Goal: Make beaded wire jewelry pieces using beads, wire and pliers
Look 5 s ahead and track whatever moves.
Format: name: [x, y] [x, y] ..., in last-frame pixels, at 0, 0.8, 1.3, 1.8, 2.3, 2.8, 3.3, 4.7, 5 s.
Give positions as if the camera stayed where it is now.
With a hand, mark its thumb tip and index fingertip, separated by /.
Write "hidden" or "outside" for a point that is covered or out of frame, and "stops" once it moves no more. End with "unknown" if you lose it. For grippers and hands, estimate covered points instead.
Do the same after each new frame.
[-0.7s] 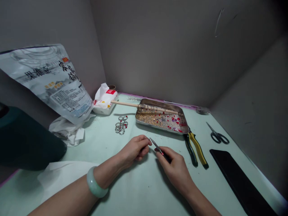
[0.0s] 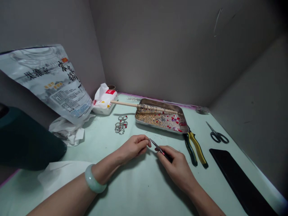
left hand: [150, 142]/[151, 147] [147, 146]/[149, 154] [151, 144]/[151, 149] [150, 142]/[151, 148] [148, 140]/[150, 146] [148, 138]/[148, 143] [150, 141]/[150, 145] [152, 145]/[152, 151] [150, 146]/[151, 152]
right hand: [159, 152]/[155, 151] [163, 153]/[158, 149] [161, 151]/[157, 149] [158, 153]/[154, 153] [154, 153]/[152, 159] [158, 152]/[157, 152] [160, 153]/[157, 148] [163, 153]/[158, 152] [162, 154]/[158, 158]

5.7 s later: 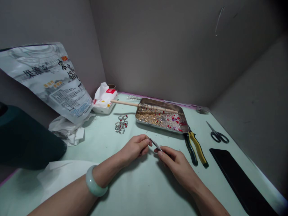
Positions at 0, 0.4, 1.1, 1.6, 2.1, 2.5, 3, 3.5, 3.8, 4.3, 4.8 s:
right hand: [158, 151]/[156, 157] [157, 152]/[156, 161] [155, 155]/[155, 160] [157, 153]/[156, 152] [156, 153]/[155, 153] [155, 153]/[153, 151] [156, 151]/[151, 153] [158, 152]/[156, 149] [159, 152]/[157, 149] [157, 153]/[156, 149] [157, 153]/[154, 152]

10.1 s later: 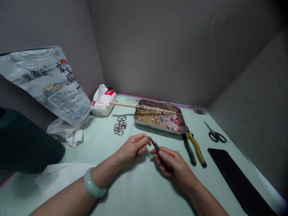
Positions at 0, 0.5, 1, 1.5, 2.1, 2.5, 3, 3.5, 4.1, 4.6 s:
black and red needle-nose pliers: [159, 150] [159, 150] [162, 151] [163, 156] [163, 152] [163, 151] [162, 152] stops
small wire jewelry piece: [148, 138] [148, 139] [149, 141] [149, 149] [150, 144] [150, 143] [149, 142] [149, 142] [148, 140] [147, 140]
left hand: [149, 138]/[149, 145] [149, 138]/[149, 145] [150, 141]/[150, 150] [149, 151]/[147, 160] [152, 145]/[152, 152] [149, 144]/[151, 150] [150, 144]/[149, 151] [151, 143]/[149, 150] [149, 141]/[147, 146] [149, 139]/[149, 146]
right hand: [158, 150]/[151, 153] [158, 150]/[151, 153] [160, 152]/[154, 157] [163, 158]/[159, 161] [161, 155]/[157, 156] [160, 153]/[154, 151] [160, 154]/[155, 155] [161, 153]/[157, 152] [159, 154]/[155, 149] [159, 154]/[155, 150]

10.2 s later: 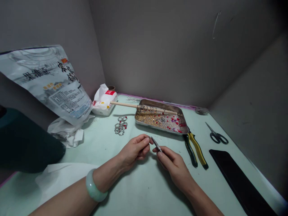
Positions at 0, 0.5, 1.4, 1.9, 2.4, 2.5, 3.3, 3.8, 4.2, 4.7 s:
right hand: [158, 152]/[152, 150] [158, 152]/[153, 152] [160, 155]/[155, 158] [158, 153]/[152, 151] [158, 153]/[152, 149] [158, 153]/[152, 150] [157, 153]/[152, 153] [160, 154]/[157, 152] stops

